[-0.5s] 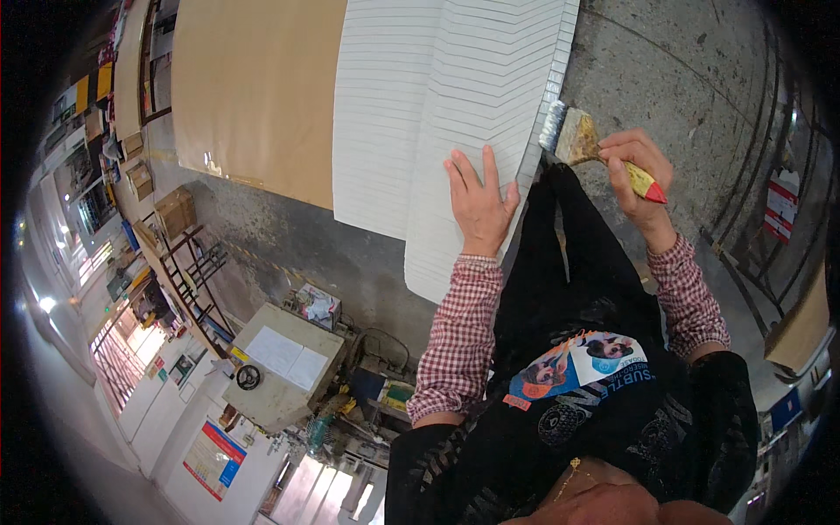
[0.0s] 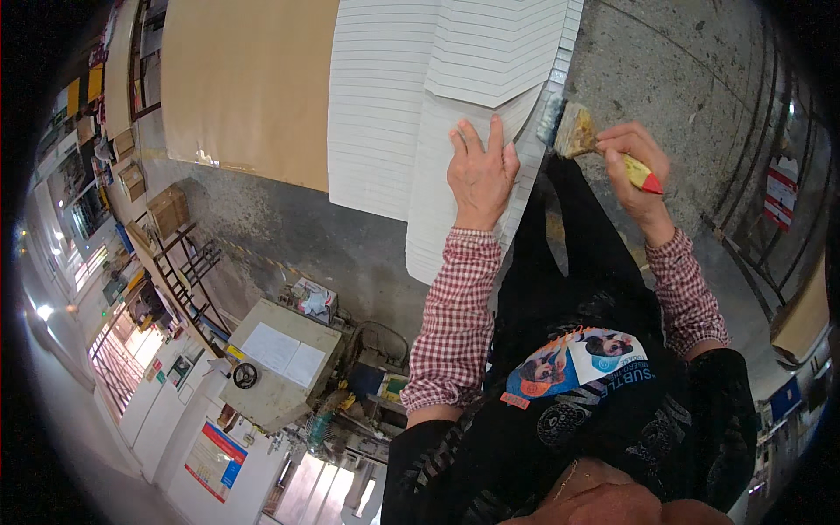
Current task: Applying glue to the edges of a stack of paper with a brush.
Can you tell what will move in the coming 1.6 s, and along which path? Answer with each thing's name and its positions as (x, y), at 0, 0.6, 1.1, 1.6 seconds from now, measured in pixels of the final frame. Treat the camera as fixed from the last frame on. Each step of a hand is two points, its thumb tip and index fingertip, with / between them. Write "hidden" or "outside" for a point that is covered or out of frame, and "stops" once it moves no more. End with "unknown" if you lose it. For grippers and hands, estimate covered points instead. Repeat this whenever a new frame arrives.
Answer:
glue brush with yellow and red handle: (605, 148) (596, 167) (587, 213) (580, 223)
fanned stack of white paper sheets: (459, 164) (458, 182) (457, 191) (466, 202)
left hand: (508, 143)/(495, 116) (505, 178)/(486, 148) (514, 181)/(487, 148) (502, 201)/(491, 170)
right hand: (612, 150)/(611, 150) (602, 170)/(598, 168) (589, 214)/(587, 212) (584, 222)/(581, 220)

